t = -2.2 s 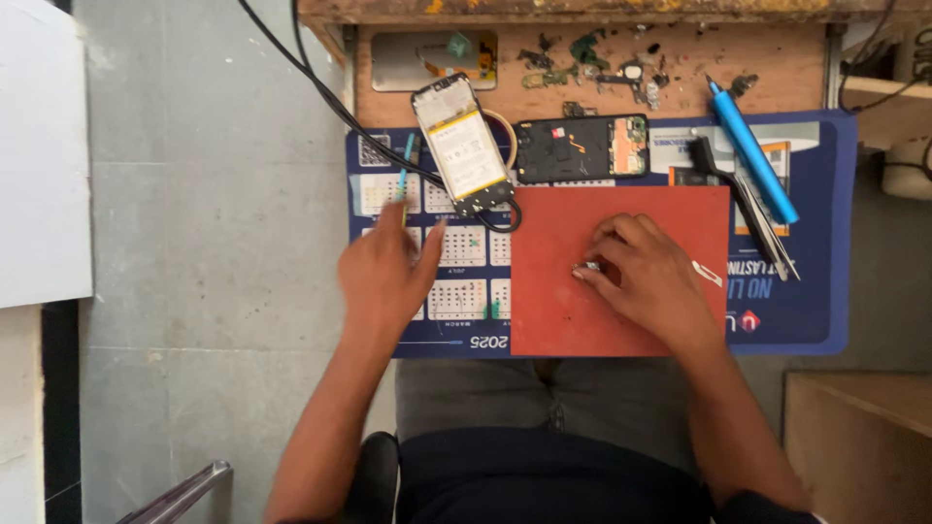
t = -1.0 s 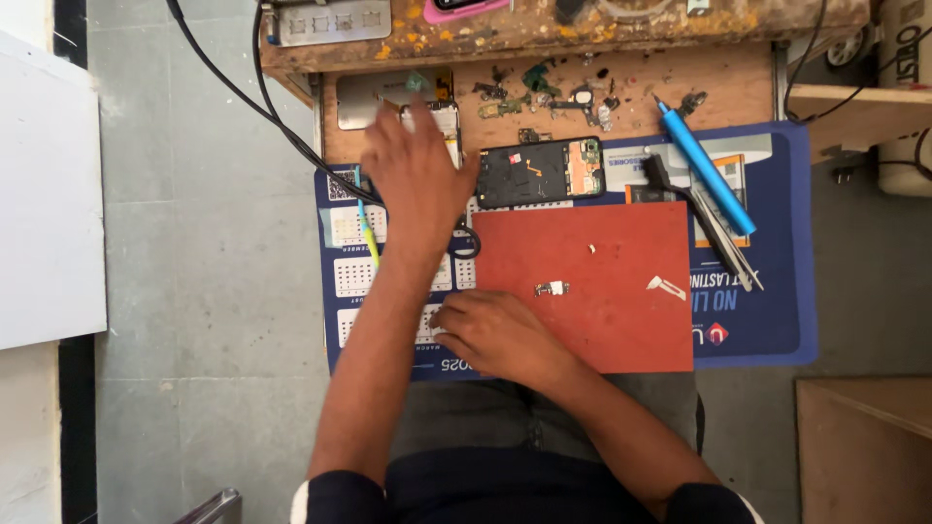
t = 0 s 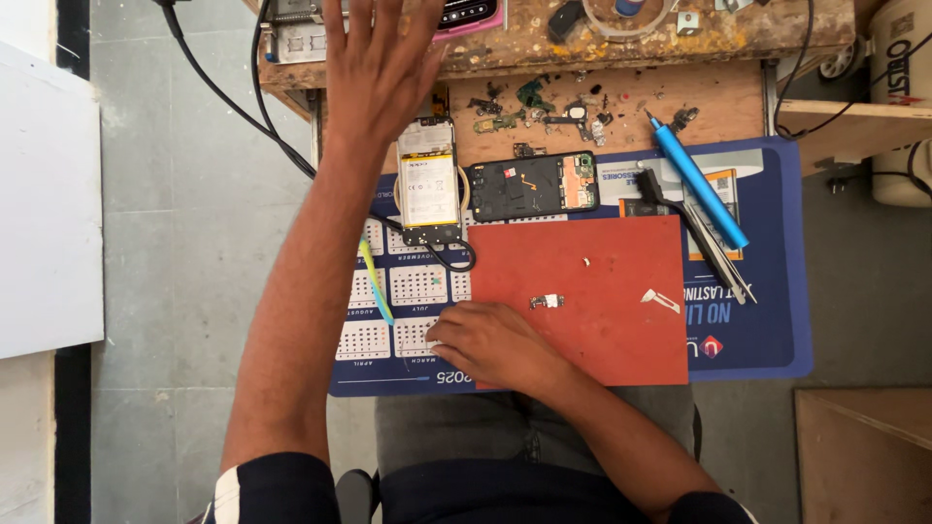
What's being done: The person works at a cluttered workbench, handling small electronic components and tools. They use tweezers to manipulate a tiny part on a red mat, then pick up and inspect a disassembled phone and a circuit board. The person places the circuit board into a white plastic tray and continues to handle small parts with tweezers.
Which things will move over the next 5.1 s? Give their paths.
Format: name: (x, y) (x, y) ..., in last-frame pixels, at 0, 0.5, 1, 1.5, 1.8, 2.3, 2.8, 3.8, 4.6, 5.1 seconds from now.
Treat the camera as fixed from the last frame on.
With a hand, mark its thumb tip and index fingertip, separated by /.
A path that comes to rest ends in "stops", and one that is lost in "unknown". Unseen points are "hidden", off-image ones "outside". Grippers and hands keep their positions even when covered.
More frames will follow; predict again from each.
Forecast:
left hand: (442, 38)/outside (442, 52)/outside (447, 49)/outside (441, 46)/outside (449, 46)/outside (483, 183)/(489, 150) (540, 320)/(536, 304) (523, 303)/(525, 274) (518, 319)/(520, 292) (518, 324)/(515, 296)
right hand: (436, 352)/(435, 341) (434, 351)/(436, 342) (435, 350)/(435, 340) (436, 349)/(435, 339) (436, 348)/(435, 340) (470, 323)/(468, 313) (574, 280)/(577, 264) (539, 300)/(544, 275) (539, 311)/(544, 283) (539, 322)/(548, 292)

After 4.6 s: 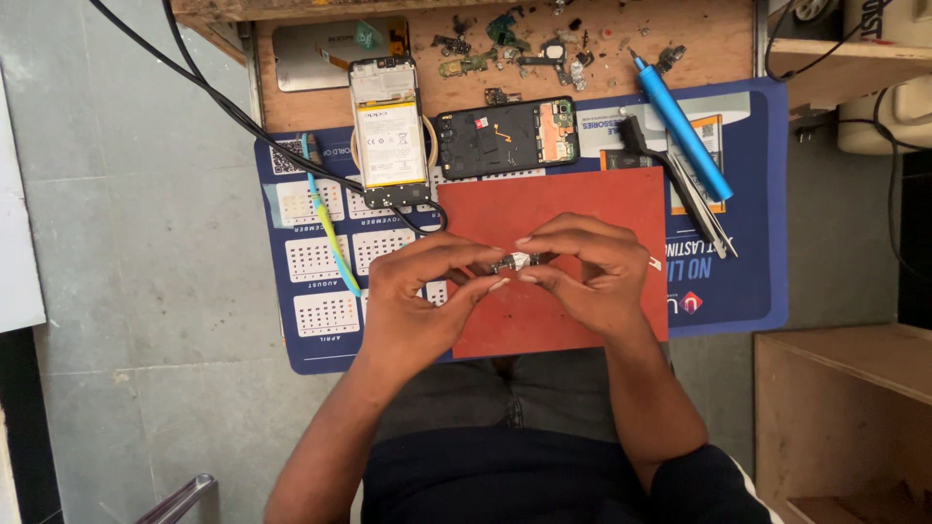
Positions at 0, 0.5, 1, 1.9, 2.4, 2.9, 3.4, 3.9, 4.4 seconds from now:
right hand: (520, 269)/(525, 239) (521, 282)/(530, 249) (525, 280)/(535, 252) (521, 269)/(524, 244) (517, 274)/(525, 251) (516, 267)/(524, 237) (522, 266)/(532, 237) (528, 264)/(542, 234) (532, 265)/(544, 235)

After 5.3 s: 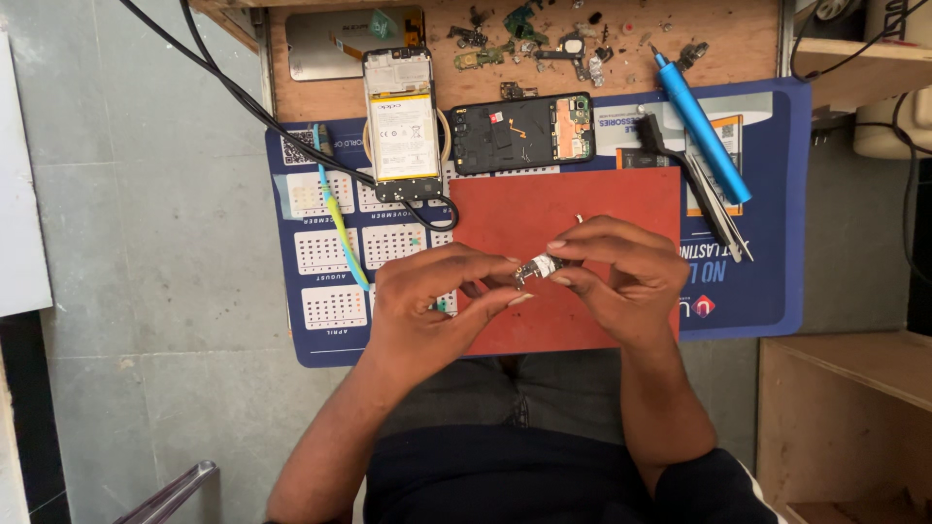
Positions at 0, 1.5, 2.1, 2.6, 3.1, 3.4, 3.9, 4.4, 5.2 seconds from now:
small circuit board with white label: (539, 268) (524, 272) (520, 277) (513, 269) (520, 260) (525, 254) (507, 243) (494, 230) (494, 224)
metal tweezers: (717, 217) (717, 217) (717, 217) (717, 217) (717, 217) (707, 200) (744, 218) (603, 219) (580, 255)
left hand: (520, 296)/(516, 264) (519, 284)/(530, 258) (514, 277)/(521, 261) (515, 276)/(513, 260) (514, 261)/(510, 253) (518, 259)/(517, 252) (509, 248)/(505, 239) (499, 238)/(491, 224) (492, 234)/(492, 223)
right hand: (549, 271)/(560, 243) (538, 276)/(549, 254) (532, 283)/(537, 263) (529, 275)/(534, 258) (684, 194)/(698, 182) (723, 209)/(733, 196) (738, 193)/(748, 183) (589, 219)/(574, 203) (550, 251)/(547, 246)

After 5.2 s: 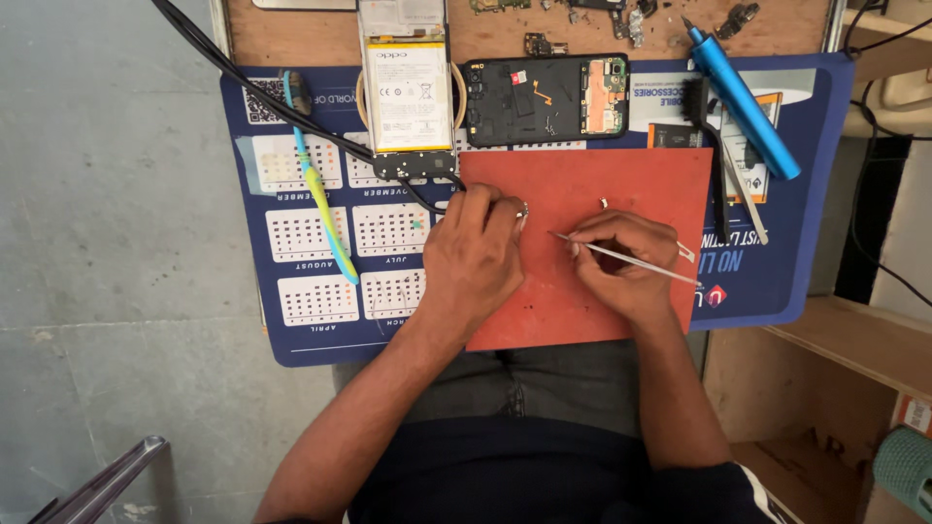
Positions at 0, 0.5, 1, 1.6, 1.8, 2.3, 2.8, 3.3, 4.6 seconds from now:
metal tweezers: (626, 258) (630, 255) (632, 260) (632, 264) (642, 260) (658, 262) (649, 266) (646, 267) (656, 263)
right hand: (576, 242)/(575, 237) (577, 235)/(578, 232) (580, 245)/(578, 241) (580, 249)/(578, 245) (585, 244)/(585, 239) (595, 243)/(599, 240) (591, 249)/(594, 248) (589, 251)/(593, 250) (593, 246)/(599, 245)

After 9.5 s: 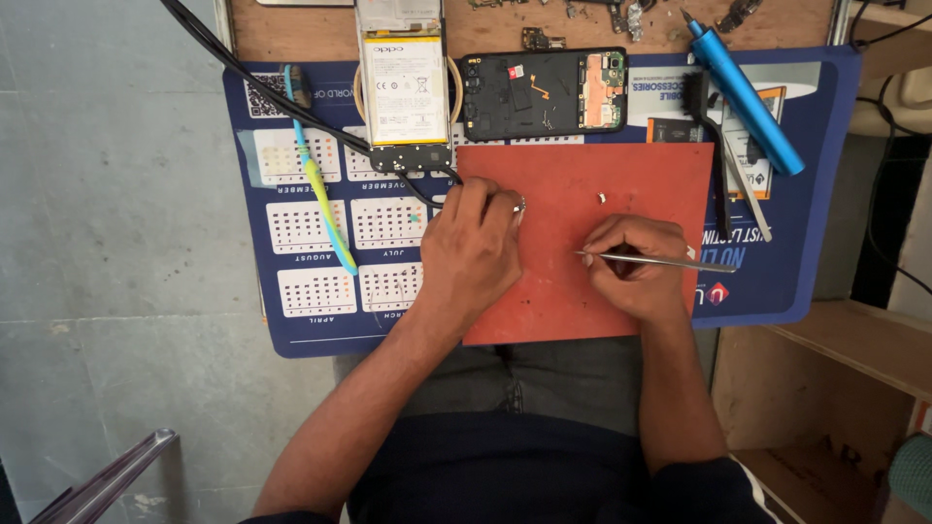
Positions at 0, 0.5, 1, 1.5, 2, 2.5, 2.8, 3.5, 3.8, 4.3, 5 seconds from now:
small circuit board with white label: (517, 206) (518, 206) (519, 207) (518, 207) (519, 207) (518, 208) (523, 217) (511, 227) stops
metal tweezers: (655, 261) (648, 264) (655, 266) (668, 260) (654, 262) (664, 263) (664, 257) (645, 298) (636, 294) (609, 249) (615, 239)
right hand: (591, 253)/(593, 253) (589, 256)/(587, 250) (598, 264)/(596, 260) (607, 244)/(608, 244) (592, 247)/(593, 244) (603, 251)/(601, 250) (604, 230)/(606, 231) (597, 270)/(603, 259) (581, 258)/(587, 249) (549, 211)/(551, 199) (561, 200)/(559, 191)

